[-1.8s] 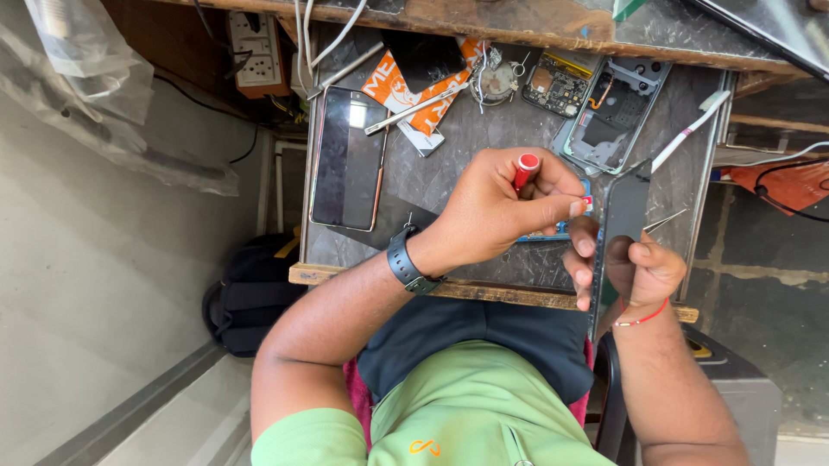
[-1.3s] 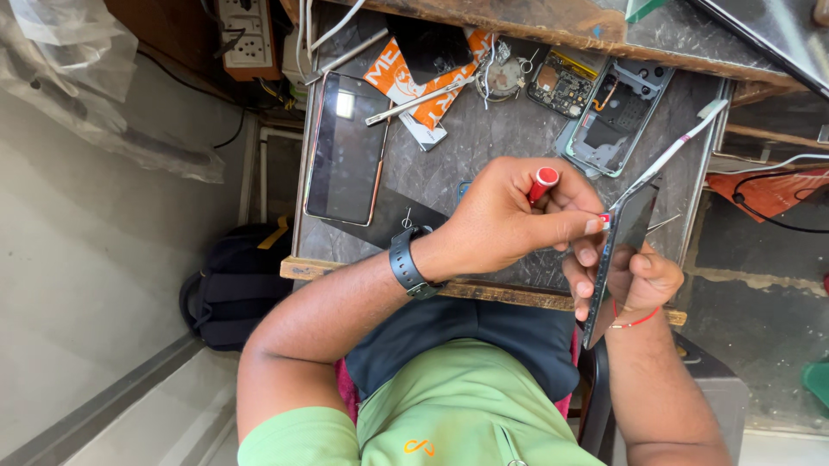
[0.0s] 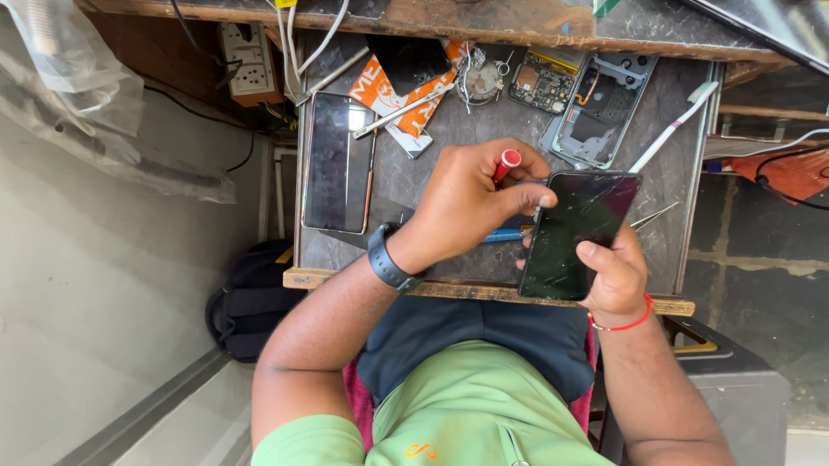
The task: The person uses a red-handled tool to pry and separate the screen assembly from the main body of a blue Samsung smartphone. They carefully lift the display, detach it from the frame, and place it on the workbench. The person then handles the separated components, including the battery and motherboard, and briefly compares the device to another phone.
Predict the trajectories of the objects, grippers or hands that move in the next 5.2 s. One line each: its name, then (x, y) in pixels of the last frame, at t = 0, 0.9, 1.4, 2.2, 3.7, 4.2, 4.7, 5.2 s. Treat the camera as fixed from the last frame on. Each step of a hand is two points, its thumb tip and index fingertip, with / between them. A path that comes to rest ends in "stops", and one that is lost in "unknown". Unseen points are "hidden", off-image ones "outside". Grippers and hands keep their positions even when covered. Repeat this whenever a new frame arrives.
opened Samsung phone with cracked screen: (578, 236) (589, 244) (589, 242) (575, 238) (518, 216) (522, 221) (531, 205) (629, 166)
red-handled screwdriver: (506, 164) (519, 170) (514, 170) (503, 167) (489, 144) (499, 145) (481, 159) (511, 176)
left hand: (547, 194)/(541, 180) (556, 202)/(547, 206) (552, 200)/(550, 205) (538, 197)/(539, 198) (524, 163)/(529, 156) (531, 168)/(535, 164) (534, 174)/(529, 160) (531, 195)/(521, 170)
right hand: (585, 246)/(556, 198) (596, 253)/(565, 201) (595, 252)/(565, 199) (579, 249)/(547, 201) (552, 229)/(534, 224) (549, 240)/(534, 231) (540, 225)/(536, 193) (650, 167)/(636, 139)

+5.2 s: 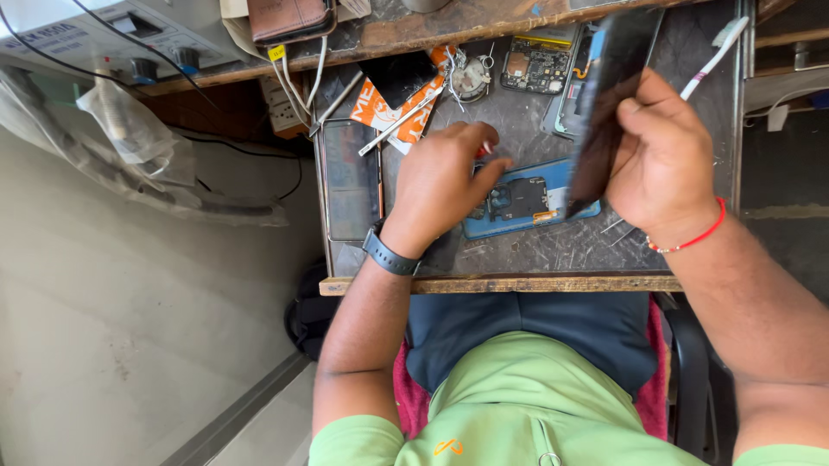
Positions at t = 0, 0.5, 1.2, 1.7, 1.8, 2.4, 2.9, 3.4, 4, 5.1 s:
opened Samsung phone with cracked screen: (609, 110) (679, 120) (710, 130) (698, 144) (697, 144) (711, 138) (709, 137) (712, 133) (724, 130) (576, 137)
red-handled screwdriver: (484, 149) (493, 157) (550, 233) (551, 232) (552, 232) (503, 168) hidden hidden hidden (478, 152)
blue phone back cover: (531, 199) (531, 199) (531, 199) (531, 199) (531, 199) (531, 199) (530, 204) (526, 175) (539, 204) (527, 104)
black motherboard cover with copper patch: (521, 198) (521, 198) (521, 198) (521, 198) (521, 198) (521, 198) (521, 198) (518, 177) (529, 224) (529, 224)
left hand: (507, 162)/(493, 140) (511, 165)/(501, 152) (544, 232)/(538, 225) (542, 228)/(537, 224) (541, 228)/(538, 225) (511, 184)/(498, 169) (488, 225)/(495, 172) (488, 194)/(486, 162) (500, 233)/(512, 190) (478, 160)/(488, 131)
right hand: (631, 106)/(610, 80) (800, 94)/(625, 76) outside/(652, 75) (816, 143)/(634, 85) (817, 144)/(635, 86) outside/(647, 83) outside/(649, 80) outside/(650, 75) outside/(669, 69) (633, 100)/(551, 92)

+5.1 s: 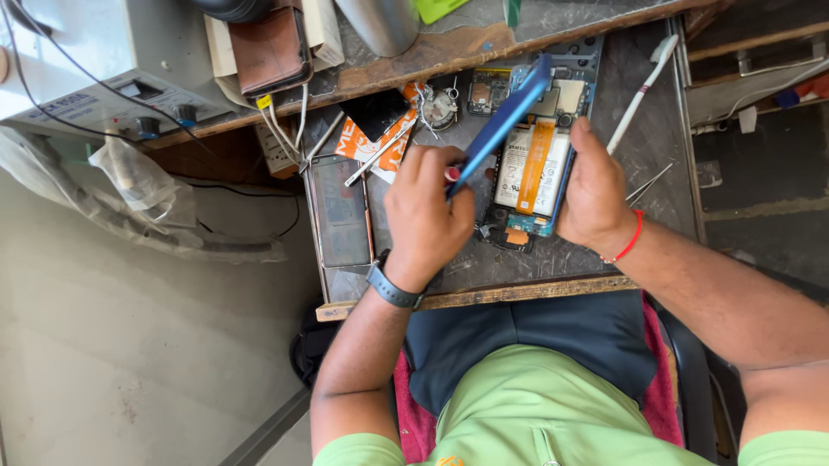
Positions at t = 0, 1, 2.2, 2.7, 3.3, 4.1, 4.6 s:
opened Samsung phone with cracked screen: (541, 153) (558, 146) (560, 152) (556, 154) (556, 154) (557, 154) (564, 153)
red-handled screwdriver: (452, 175) (482, 187) (490, 195) (489, 195) (488, 191) (490, 184) (498, 192)
blue phone back cover: (500, 126) (556, 133) (554, 143) (568, 135) (553, 146) (565, 143) (582, 145)
left hand: (454, 182)/(458, 156) (521, 208)/(495, 144) (522, 236)/(494, 136) (522, 232)/(498, 139) (530, 230)/(484, 136) (527, 227)/(491, 132) (533, 238)/(503, 138)
right hand: (586, 115)/(515, 114) (552, 133)/(541, 121) (533, 144)/(536, 130) (529, 145)/(532, 129) (528, 148)/(525, 132) (526, 152)/(524, 137) (529, 146)/(530, 133)

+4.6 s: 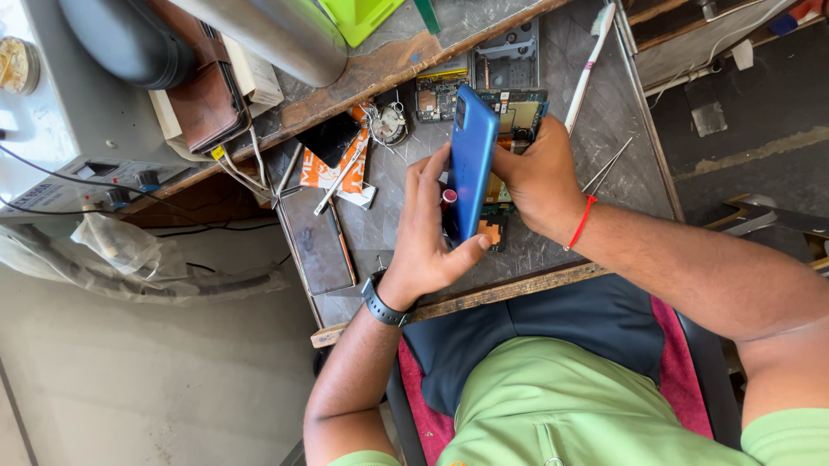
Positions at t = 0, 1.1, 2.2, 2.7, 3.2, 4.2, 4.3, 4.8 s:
red-handled screwdriver: (448, 198) (434, 222) hidden hidden (433, 223) (446, 228) (443, 228) (436, 225)
blue phone back cover: (471, 162) (452, 180) (426, 176) (436, 176) (448, 178) (459, 179) (455, 179) (450, 176)
left hand: (490, 238)/(444, 143) (459, 266)/(438, 155) (435, 245)/(451, 169) (446, 246)/(455, 170) (462, 259)/(446, 162) (476, 259)/(454, 168) (473, 260)/(458, 167) (466, 260)/(453, 164)

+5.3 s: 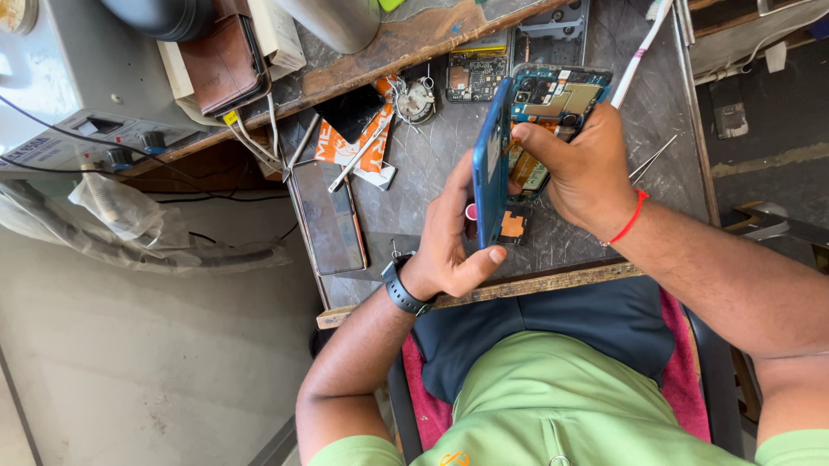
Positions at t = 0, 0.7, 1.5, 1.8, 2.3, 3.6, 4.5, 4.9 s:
red-handled screwdriver: (471, 215) (473, 214) (471, 210) (466, 203) (463, 206) hidden (457, 194) (453, 183)
blue phone back cover: (491, 162) (497, 164) (503, 158) (496, 158) (490, 161) (473, 158) (481, 152) (475, 160)
left hand: (501, 249)/(480, 145) (500, 249)/(480, 142) (500, 246)/(472, 143) (491, 244)/(470, 138) (485, 251)/(471, 144) (475, 247)/(457, 137) (507, 247)/(468, 129) (502, 249)/(475, 137)

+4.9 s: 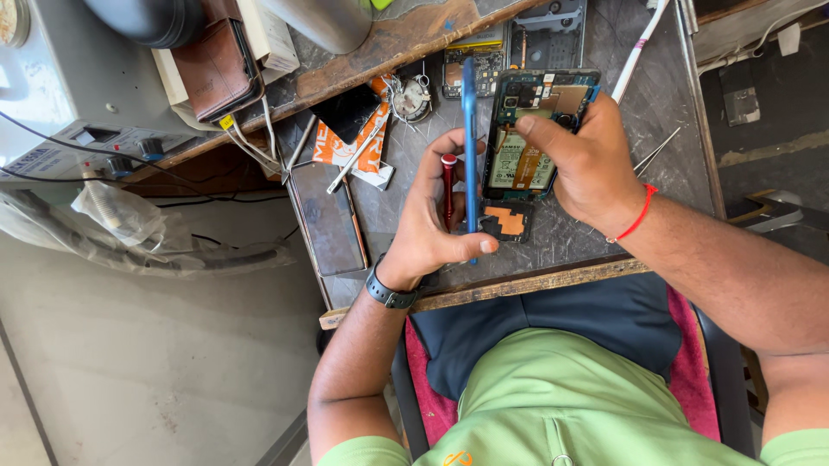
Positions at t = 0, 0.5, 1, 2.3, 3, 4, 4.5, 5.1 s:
opened Samsung phone with cracked screen: (535, 133) (556, 106) (550, 108) (541, 137) (532, 135) (501, 131) (487, 120) (487, 123)
red-handled screwdriver: (448, 181) (467, 175) (458, 174) (454, 184) (452, 182) hidden hidden hidden
blue phone back cover: (470, 158) (514, 156) (509, 158) (483, 163) (471, 161) (433, 152) (413, 146) (410, 145)
left hand: (498, 248)/(471, 134) (526, 239)/(475, 134) (521, 230)/(466, 140) (508, 244)/(480, 136) (497, 243)/(476, 139) (451, 224)/(447, 133) (436, 222)/(434, 126) (433, 221)/(430, 127)
right hand: (522, 123)/(516, 103) (510, 127)/(508, 114) (517, 124)/(507, 109) (516, 130)/(520, 102) (529, 125)/(521, 95) (526, 154)/(500, 76) (513, 194)/(500, 51) (509, 203)/(506, 49)

